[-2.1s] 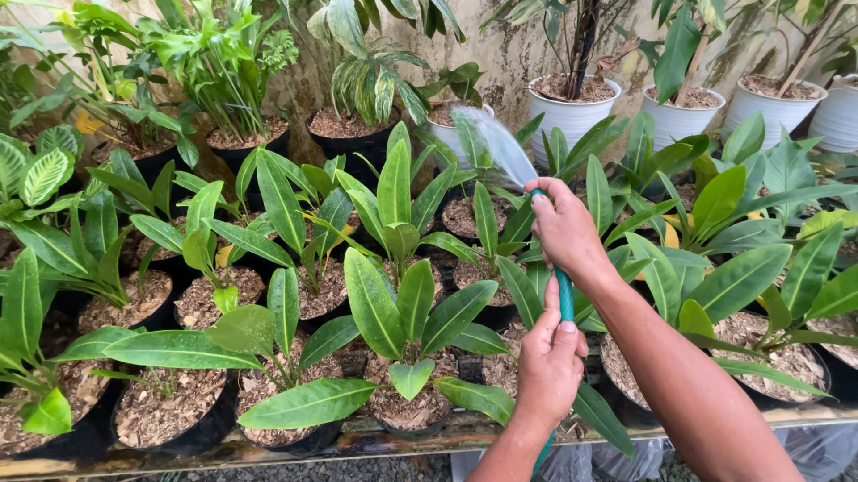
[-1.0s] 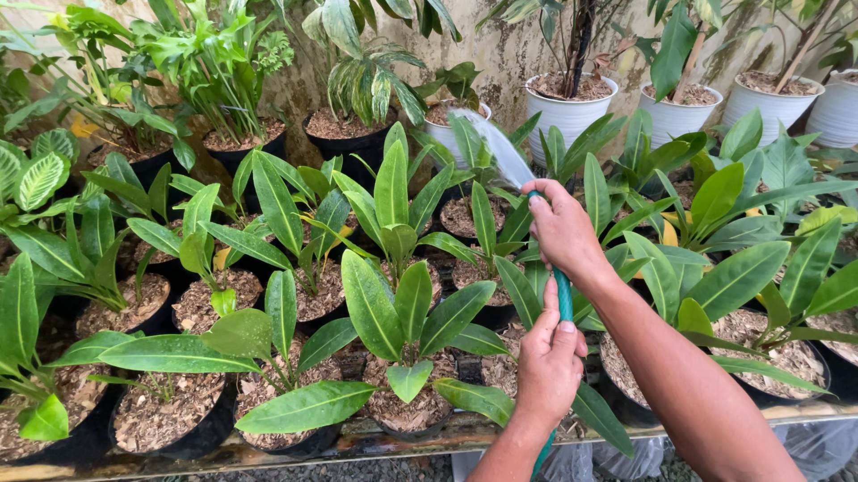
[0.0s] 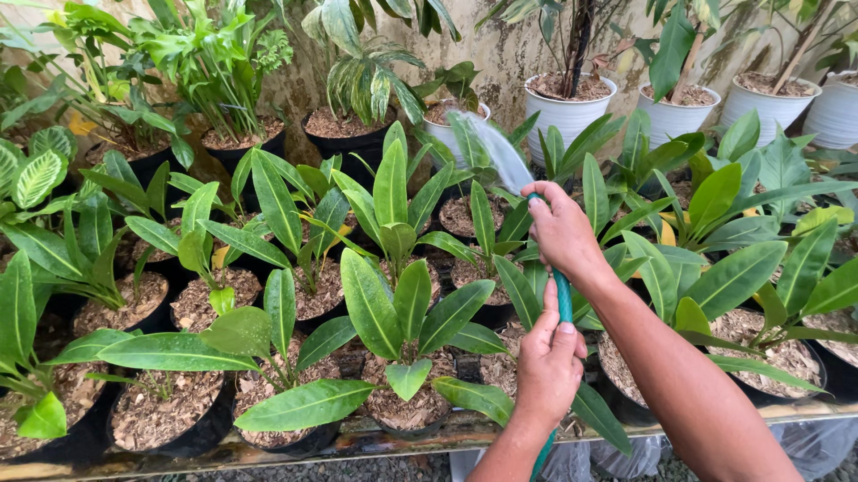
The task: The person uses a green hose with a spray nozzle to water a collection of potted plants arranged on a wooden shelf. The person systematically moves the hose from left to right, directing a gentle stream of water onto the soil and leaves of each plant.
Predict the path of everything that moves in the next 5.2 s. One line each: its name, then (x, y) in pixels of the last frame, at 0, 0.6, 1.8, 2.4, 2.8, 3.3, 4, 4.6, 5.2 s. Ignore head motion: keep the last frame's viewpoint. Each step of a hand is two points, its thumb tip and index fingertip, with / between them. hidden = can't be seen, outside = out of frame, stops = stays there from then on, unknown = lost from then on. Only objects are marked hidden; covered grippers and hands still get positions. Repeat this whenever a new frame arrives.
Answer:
green garden hose: (564, 297) (562, 296) (589, 308) (664, 337) (685, 356) (717, 376) (691, 435) (755, 402) outside
left hand: (572, 326)/(555, 284) (571, 325)/(554, 283) (594, 336)/(578, 292) (662, 370)/(653, 319) (685, 391)/(673, 336) (715, 411)/(701, 354) (683, 473)/(673, 411) (754, 435)/(733, 380) outside
right hand: (532, 201)/(523, 195) (531, 201)/(523, 195) (564, 204)/(556, 192) (659, 224)/(650, 211) (679, 241)/(668, 227) (712, 260)/(699, 245) (688, 307)/(676, 289) (741, 277)/(724, 262) (845, 250)/(818, 236)

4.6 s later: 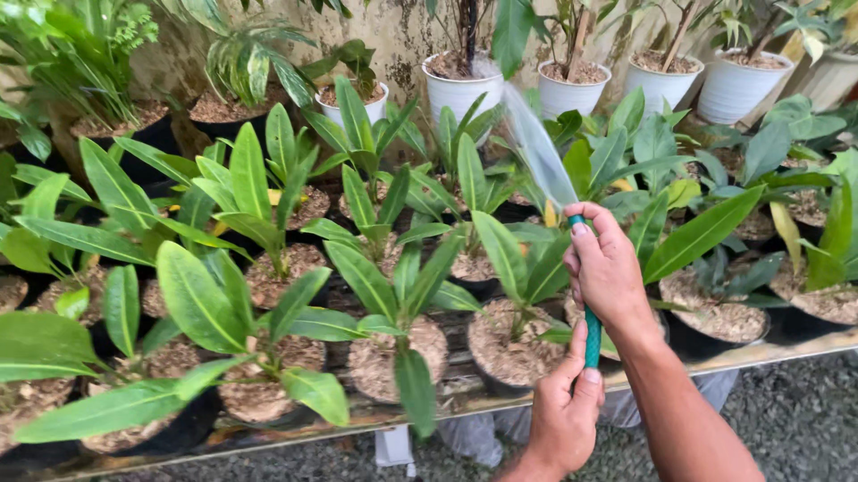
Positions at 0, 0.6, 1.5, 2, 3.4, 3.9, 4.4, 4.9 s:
green garden hose: (593, 341) (716, 302) (669, 352) (746, 326) (793, 312) (777, 315) (774, 312) (781, 311)
left hand: (594, 371)/(582, 324) (724, 328)/(691, 286) (672, 380)/(643, 335) (755, 353)/(714, 312) (795, 336)/(751, 298) (779, 339)/(736, 298) (774, 336)/(729, 298) (783, 334)/(738, 295)
right hand: (576, 227)/(565, 214) (664, 193)/(645, 182) (628, 241)/(615, 226) (706, 222)/(687, 208) (745, 214)/(726, 201) (732, 214)/(714, 199) stops

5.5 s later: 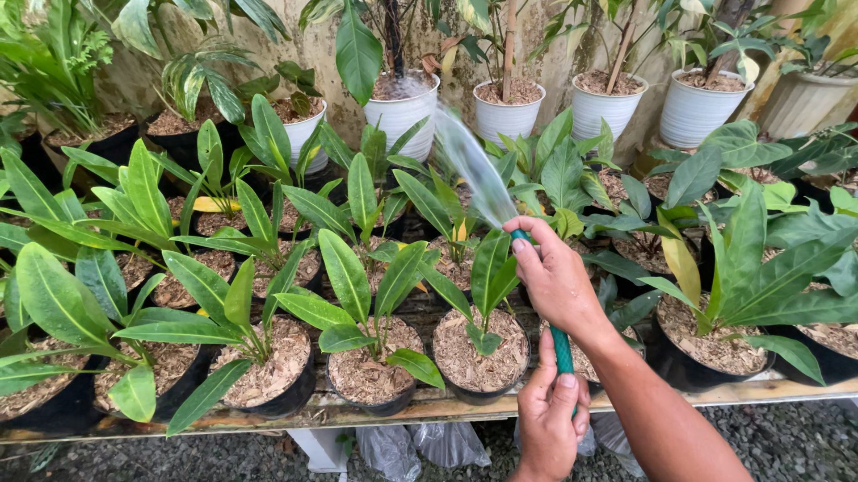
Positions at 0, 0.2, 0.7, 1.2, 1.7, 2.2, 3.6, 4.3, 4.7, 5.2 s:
green garden hose: (562, 351) (562, 350) (559, 351) (566, 350) (603, 362) (607, 377) (616, 383) stops
left hand: (569, 375)/(551, 331) (567, 375)/(550, 332) (566, 374)/(548, 330) (571, 374)/(555, 331) (605, 387)/(592, 343) (608, 404)/(597, 358) (616, 411)/(605, 367) stops
right hand: (515, 245)/(507, 230) (515, 245)/(507, 230) (514, 246)/(504, 233) (528, 244)/(521, 229) (584, 253)/(578, 237) (590, 269)/(584, 253) (601, 275)/(593, 260) stops

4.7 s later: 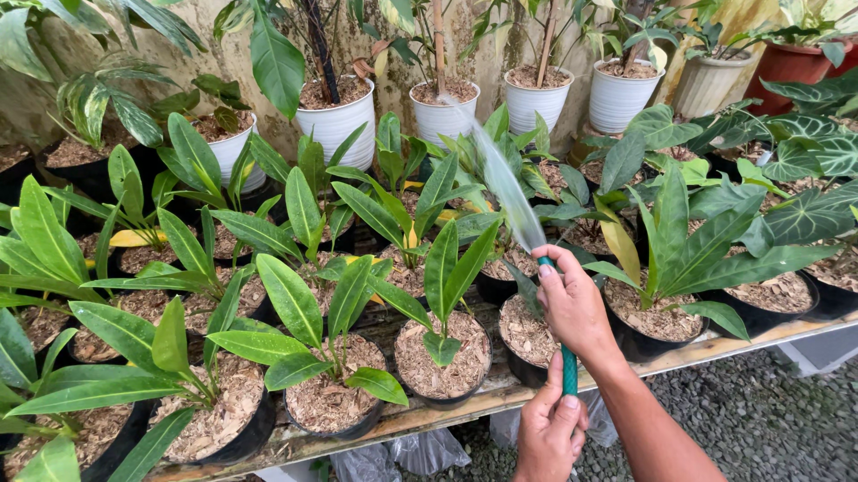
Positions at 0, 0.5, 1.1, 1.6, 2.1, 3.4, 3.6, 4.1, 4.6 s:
green garden hose: (570, 372) (570, 372) (569, 372) (568, 373) (570, 372) (548, 364) (549, 373) (553, 377) (552, 379)
right hand: (543, 269)/(534, 255) (545, 271)/(537, 256) (544, 271)/(536, 256) (543, 271)/(535, 256) (543, 271)/(535, 257) (533, 258)/(522, 243) (532, 271)/(521, 256) (530, 279)/(521, 265) (532, 283)/(524, 267)

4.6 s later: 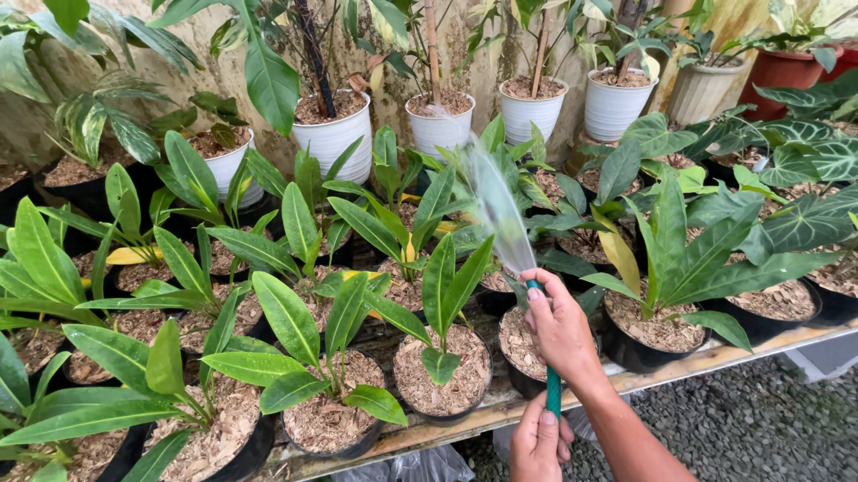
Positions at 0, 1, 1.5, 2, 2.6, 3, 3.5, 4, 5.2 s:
green garden hose: (554, 391) (554, 390) (554, 393) (554, 394) (554, 395) (555, 398) (555, 398) (570, 397) (596, 405)
left hand: (549, 410)/(556, 389) (550, 410)/(552, 385) (553, 417)/(542, 382) (555, 422)/(543, 384) (554, 421)/(544, 385) (554, 422)/(545, 387) (555, 424)/(545, 387) (566, 423)/(560, 385) (587, 433)/(586, 394)
right hand: (531, 294)/(523, 278) (536, 293)/(526, 277) (532, 293)/(523, 277) (532, 295)/(524, 278) (531, 295)/(522, 279) (531, 296)/(523, 281) (531, 297)/(523, 282) (556, 296)/(550, 277) (595, 302)/(590, 282)

